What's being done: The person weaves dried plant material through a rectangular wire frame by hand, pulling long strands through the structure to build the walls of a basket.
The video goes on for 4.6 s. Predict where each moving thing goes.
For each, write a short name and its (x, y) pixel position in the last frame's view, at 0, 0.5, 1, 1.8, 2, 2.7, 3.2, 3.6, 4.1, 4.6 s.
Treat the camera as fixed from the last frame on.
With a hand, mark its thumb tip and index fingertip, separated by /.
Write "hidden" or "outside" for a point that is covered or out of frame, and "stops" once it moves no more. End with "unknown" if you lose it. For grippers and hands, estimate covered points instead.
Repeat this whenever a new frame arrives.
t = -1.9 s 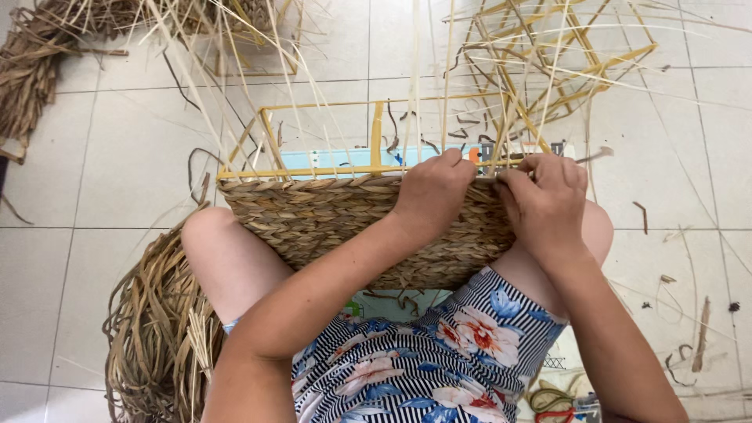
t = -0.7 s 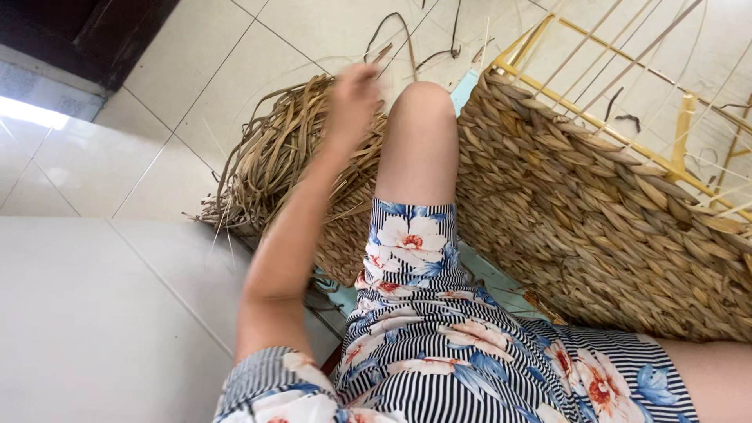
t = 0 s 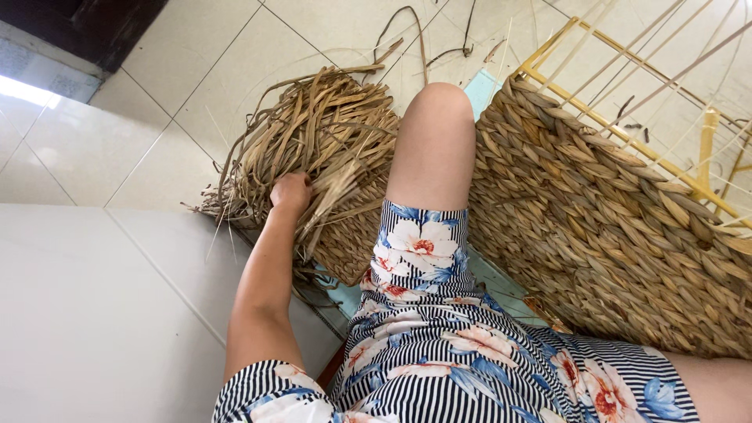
woven basket on yellow wire frame: (623, 211) (623, 211) (623, 211) (623, 211) (623, 211) (561, 224) (539, 217) (556, 217) (549, 212) (550, 210)
long tan dried plant strand: (311, 182) (332, 153) (500, 226) (680, 309) outside outside outside outside outside outside
left hand: (310, 186)/(306, 181) (302, 151)/(298, 161) (551, 271)/(550, 266) (479, 173)/(480, 167) (572, 259)/(580, 243) outside outside outside outside outside

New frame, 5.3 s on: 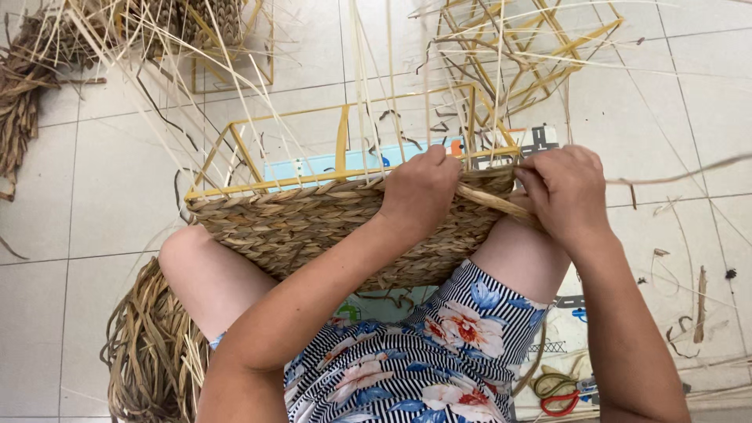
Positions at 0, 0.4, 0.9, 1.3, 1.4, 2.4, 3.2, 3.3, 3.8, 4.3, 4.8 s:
long tan dried plant strand: (499, 204) (499, 198) (624, 135) (628, 190) (636, 158) (561, 177) (570, 185) (582, 213) (560, 154) (524, 177) (645, 213)
brown dried plant strand: (640, 181) (523, 180) (601, 241) (526, 221) (517, 208) (507, 198) (522, 210) (528, 220) (533, 213) (531, 212) (529, 180)
left hand: (443, 179)/(443, 179) (465, 173)/(468, 168) (462, 167)/(465, 161) (456, 178)/(464, 166) (460, 170)/(462, 161) (489, 168)/(486, 166) (489, 176)/(488, 170) (487, 184)/(491, 174) (496, 162)/(496, 160) (496, 161)/(499, 159) (509, 168)/(509, 161)
right hand: (524, 173)/(531, 163) (510, 199)/(521, 182) (495, 185)/(498, 180) (482, 160)/(473, 151) (520, 156)/(502, 167) (504, 203)/(522, 190) (509, 156)/(503, 145) (504, 153)/(502, 146) (571, 200)/(558, 189) (536, 181)/(536, 175) (534, 165)/(543, 162)

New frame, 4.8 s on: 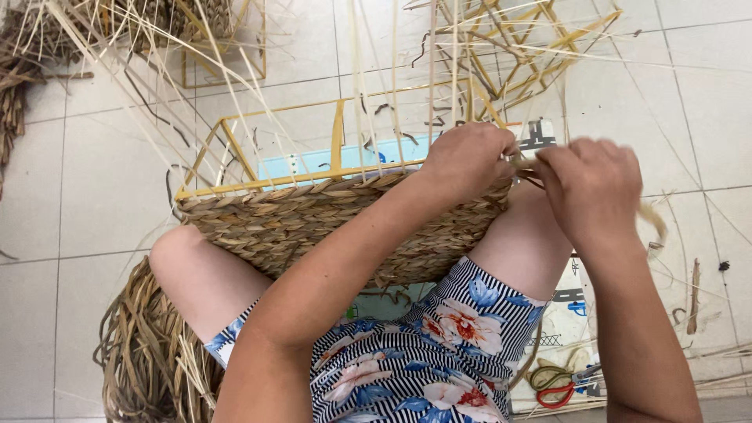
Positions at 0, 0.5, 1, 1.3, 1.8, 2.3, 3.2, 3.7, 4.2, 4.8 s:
long tan dried plant strand: (644, 211) (602, 104) (678, 115) (628, 132) (586, 235) (596, 187) (611, 265) (551, 139) (643, 121) (456, 243)
brown dried plant strand: (529, 179) (592, 232) (540, 233) (540, 233) (516, 198) (557, 214) (554, 203) (556, 203) stops
left hand: (507, 166)/(508, 158) (507, 155)/(500, 151) (505, 156)/(510, 148) (504, 154)/(507, 148) (505, 159)/(505, 154) (508, 133)/(508, 129) (490, 161)/(499, 141) (488, 163)/(500, 143) (498, 157)/(502, 145) (521, 165)/(502, 153)
right hand: (533, 162)/(542, 160) (504, 207)/(509, 203) (519, 140)/(527, 147) (531, 167)/(534, 151) (515, 156)/(521, 151) (523, 151)/(520, 144) (547, 131)/(542, 114) (581, 109)/(573, 104) (726, 88)/(720, 95) (479, 299)/(461, 290)

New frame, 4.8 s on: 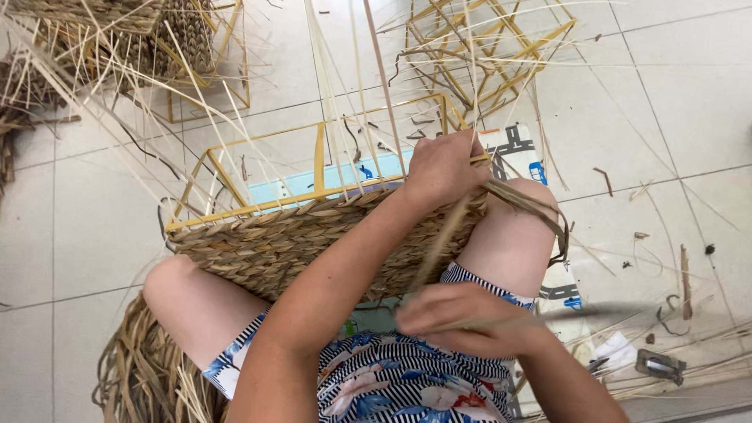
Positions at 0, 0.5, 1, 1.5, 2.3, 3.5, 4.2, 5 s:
woven basket on yellow wire frame: (329, 226) (334, 225) (331, 222) (330, 226) (336, 231) (345, 241) (334, 239) (330, 244)
long tan dried plant strand: (437, 253) (365, 293) (363, 296) (367, 301) (367, 301) (367, 301) (416, 249) (372, 216)
brown dried plant strand: (531, 206) (581, 156) (545, 138) (478, 152) (467, 164) (474, 163) (465, 187) (440, 243)
left hand: (489, 172)/(471, 162) (471, 174)/(477, 161) (464, 176)/(477, 160) (455, 143)/(466, 138) (444, 180)/(448, 179) (469, 164)/(466, 150) (366, 275)/(354, 269) (455, 208)/(463, 193)
right hand: (459, 306)/(440, 300) (511, 174)/(512, 166) (502, 154)/(496, 149) (489, 157)/(481, 163) (491, 156)/(471, 159) (485, 159)/(485, 151) (485, 160)/(491, 152) (477, 185)/(477, 175)

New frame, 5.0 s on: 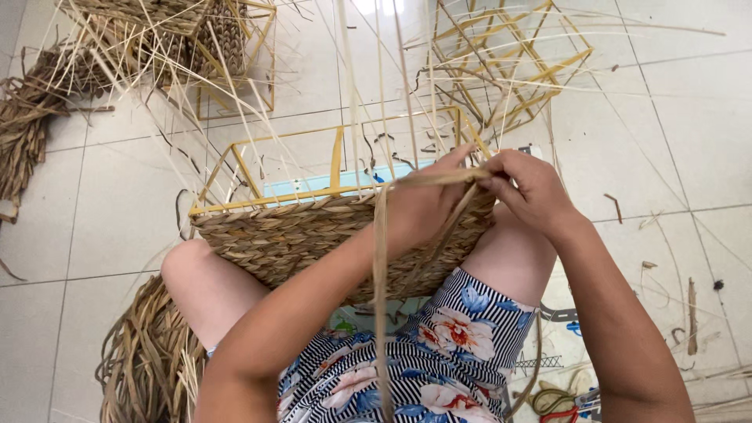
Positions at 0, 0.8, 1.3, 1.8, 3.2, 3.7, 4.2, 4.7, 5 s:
long tan dried plant strand: (383, 206) (418, 172) (332, 225) (300, 234) (292, 225) (309, 228) (341, 190) (322, 199) (322, 192)
brown dried plant strand: (447, 235) (440, 234) (441, 229) (411, 224) (434, 203) hidden hidden hidden hidden
left hand: (465, 197)/(473, 183) (408, 190)/(397, 152) (413, 206)/(419, 192) (432, 183)/(440, 180) (410, 199)/(412, 193) (400, 182)/(400, 178) (423, 184)/(432, 159) (393, 187)/(413, 203) (396, 204)/(397, 171)
right hand: (486, 181)/(487, 172) (474, 175)/(475, 167) (473, 166)/(469, 161) (470, 180)/(474, 165) (449, 179)/(446, 172) (447, 166)/(454, 160) (446, 178)/(448, 172) (442, 177)/(440, 165) (443, 186)/(432, 176)

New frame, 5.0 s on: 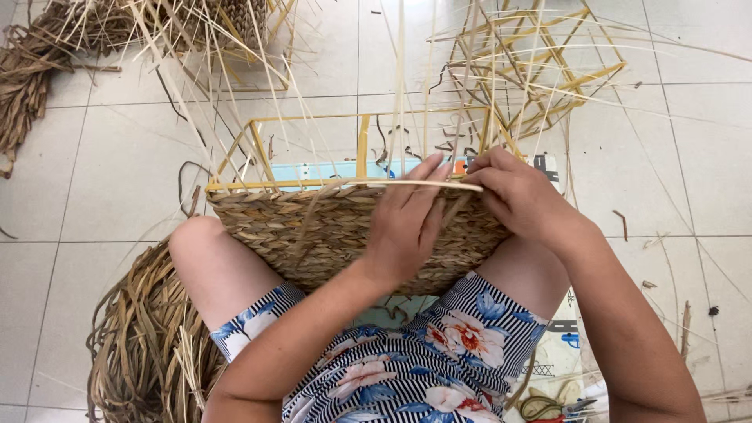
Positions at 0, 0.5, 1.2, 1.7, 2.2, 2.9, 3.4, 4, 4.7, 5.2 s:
long tan dried plant strand: (353, 182) (342, 209) (347, 214) (404, 160) (429, 193) (436, 208) (434, 185) (416, 213) (407, 207) (416, 195)
left hand: (436, 204)/(443, 171) (447, 230)/(438, 189) (426, 199)/(429, 194) (391, 175)/(385, 160) (462, 191)/(467, 151) (417, 196)/(419, 182) (408, 188)/(409, 181) (413, 175)/(421, 156) (388, 184)/(381, 151) (399, 199)/(398, 195)
right hand: (479, 190)/(470, 179) (469, 171)/(466, 161) (470, 172)/(466, 161) (456, 185)/(461, 176) (475, 189)/(474, 181) (458, 185)/(450, 174) (453, 166)/(449, 157) (448, 183)/(446, 173) (440, 186)/(428, 176) (435, 172)/(432, 163)

